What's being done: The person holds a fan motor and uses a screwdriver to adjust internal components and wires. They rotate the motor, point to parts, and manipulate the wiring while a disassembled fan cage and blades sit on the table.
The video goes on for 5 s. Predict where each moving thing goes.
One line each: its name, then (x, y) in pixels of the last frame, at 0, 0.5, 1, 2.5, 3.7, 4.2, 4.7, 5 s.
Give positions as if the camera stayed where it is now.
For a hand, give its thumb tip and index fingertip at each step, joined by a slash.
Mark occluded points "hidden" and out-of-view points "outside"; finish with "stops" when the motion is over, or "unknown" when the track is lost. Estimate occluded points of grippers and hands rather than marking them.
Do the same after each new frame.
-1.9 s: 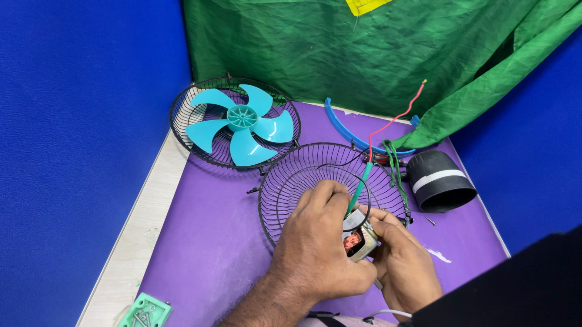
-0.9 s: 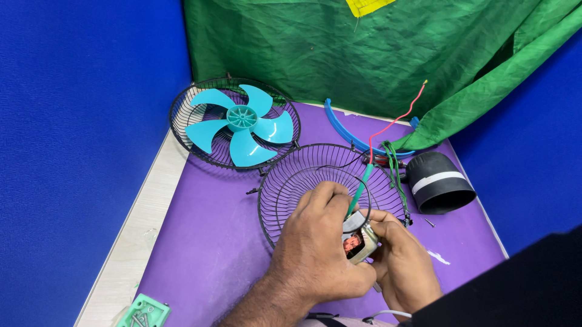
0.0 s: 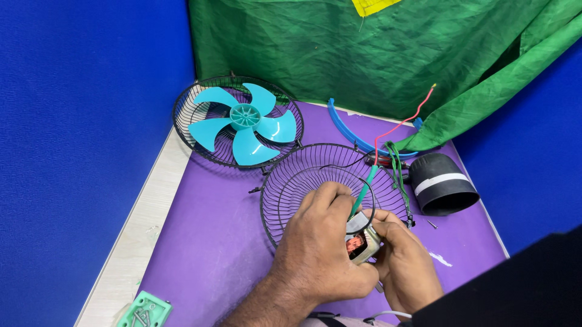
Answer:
left hand: (365, 262)/(350, 205) (359, 264)/(350, 205) (358, 268)/(353, 209) (358, 267)/(355, 215) (358, 271)/(357, 215) stops

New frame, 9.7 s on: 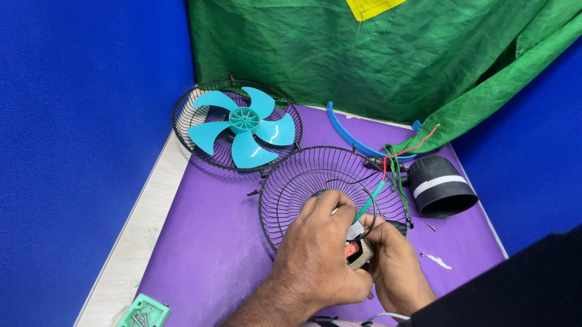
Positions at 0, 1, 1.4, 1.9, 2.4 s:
left hand: (351, 272)/(349, 224) (358, 263)/(354, 211) (360, 265)/(357, 213) stops

